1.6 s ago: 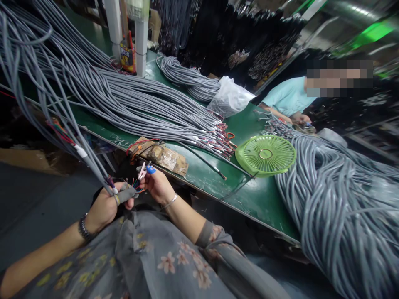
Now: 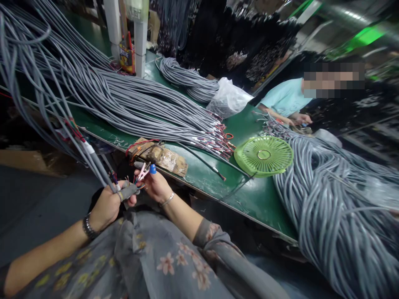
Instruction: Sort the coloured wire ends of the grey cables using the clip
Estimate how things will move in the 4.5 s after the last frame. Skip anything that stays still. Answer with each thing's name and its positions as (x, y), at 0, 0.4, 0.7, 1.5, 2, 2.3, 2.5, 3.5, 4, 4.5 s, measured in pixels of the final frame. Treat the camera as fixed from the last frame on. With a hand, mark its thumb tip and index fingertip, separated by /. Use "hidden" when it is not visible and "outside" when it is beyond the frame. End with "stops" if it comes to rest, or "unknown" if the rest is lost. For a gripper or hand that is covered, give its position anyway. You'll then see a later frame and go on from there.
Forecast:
grey cable with coloured wire ends: (102, 169) (104, 168) (98, 174) (103, 169) (101, 183) (98, 183) (96, 182) stops
left hand: (139, 188)/(133, 198) (140, 189)/(134, 198) (136, 192)/(132, 202) (139, 188)/(134, 194) (134, 196)/(130, 207) (132, 206)/(131, 211) (131, 199)/(128, 205) (132, 205)/(125, 213) (128, 198)/(124, 207) (129, 201)/(124, 209)
right hand: (148, 160)/(135, 169) (147, 158)/(139, 168) (151, 159)/(140, 170) (144, 164)/(140, 171) (134, 185)/(137, 188) (125, 198)/(132, 196) (129, 189)/(132, 191) (123, 192)/(128, 194) (123, 192)/(124, 189) (117, 192)/(127, 193)

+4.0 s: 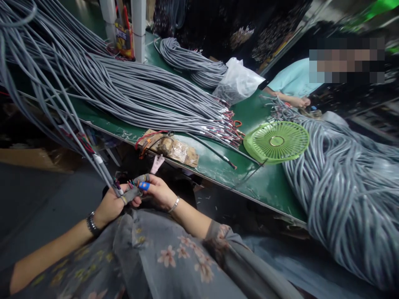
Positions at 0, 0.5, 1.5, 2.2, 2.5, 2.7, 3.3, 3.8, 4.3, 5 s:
grey cable with coloured wire ends: (107, 174) (106, 177) (109, 174) (108, 178) (101, 176) (101, 171) (117, 161) (113, 167) (111, 164) (105, 168)
left hand: (143, 191)/(138, 200) (143, 194)/(138, 202) (146, 188)/(143, 196) (147, 187)/(143, 196) (144, 186)/(141, 196) (146, 186)/(144, 196) (157, 183)/(150, 192) (151, 186)/(148, 197) (152, 182)/(149, 192) (148, 182)/(146, 191)
right hand: (137, 186)/(136, 183) (131, 186)/(139, 186) (143, 184)/(146, 183) (142, 185)/(146, 185) (151, 176)/(151, 181) (159, 158)/(153, 172) (157, 149)/(148, 162) (162, 151)/(150, 165) (157, 154)/(149, 164) (157, 154)/(149, 163)

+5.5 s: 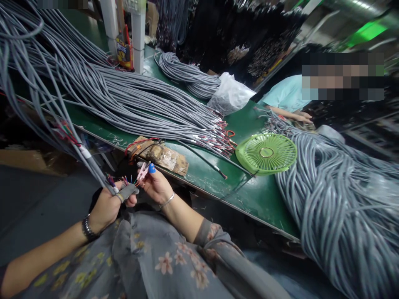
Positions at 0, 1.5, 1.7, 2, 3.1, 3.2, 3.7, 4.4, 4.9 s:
grey cable with coloured wire ends: (99, 170) (96, 169) (102, 168) (106, 166) (95, 171) (96, 170) (99, 173) (95, 182) (97, 187)
left hand: (139, 187)/(134, 195) (137, 190)/(134, 198) (140, 189)/(135, 199) (142, 190)/(136, 199) (137, 187)/(133, 195) (138, 187)/(134, 194) (140, 189)/(134, 197) (138, 196)/(137, 196) (136, 207)/(143, 200)
right hand: (145, 160)/(141, 168) (149, 161)/(138, 171) (146, 161)/(139, 171) (146, 159)/(138, 170) (146, 160)/(138, 168) (145, 159)/(137, 168) (148, 158)/(138, 168) (139, 188)/(140, 189) (130, 201)/(131, 200)

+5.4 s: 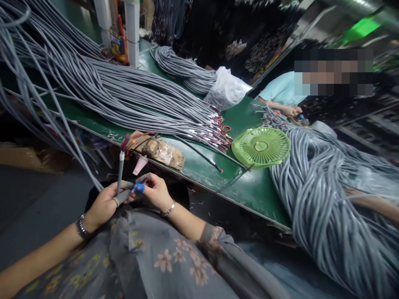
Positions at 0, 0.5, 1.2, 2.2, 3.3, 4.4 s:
grey cable with coloured wire ends: (94, 179) (90, 176) (86, 191) (88, 180) (88, 179) (89, 183)
left hand: (134, 194)/(132, 193) (130, 187)/(130, 184) (130, 202)/(131, 205) (134, 196)/(130, 198) (131, 194)/(125, 196) (129, 196)/(127, 199)
right hand: (131, 188)/(137, 186) (128, 192)/(136, 189) (136, 189)/(140, 187) (122, 186)/(133, 186) (125, 187)/(129, 184) (125, 186)/(133, 187)

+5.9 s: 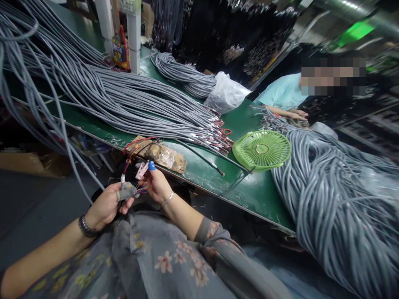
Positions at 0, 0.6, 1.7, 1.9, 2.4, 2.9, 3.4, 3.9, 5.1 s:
right hand: (149, 156)/(139, 170) (147, 161)/(142, 171) (145, 161)/(138, 170) (145, 161)/(137, 170) (146, 160)/(139, 170) (146, 160)/(140, 169) (148, 160)/(140, 171) (149, 159)/(138, 171) (130, 191)/(136, 189)

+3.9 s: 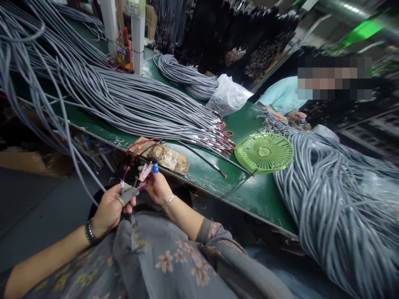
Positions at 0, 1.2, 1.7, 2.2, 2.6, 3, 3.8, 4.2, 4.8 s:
right hand: (152, 160)/(141, 172) (133, 192)/(138, 190) (133, 187)/(138, 190) (135, 183)/(137, 187) (130, 187)/(136, 188) (135, 182)/(142, 185) (149, 158)/(141, 171) (152, 156)/(141, 169) (150, 160)/(140, 170)

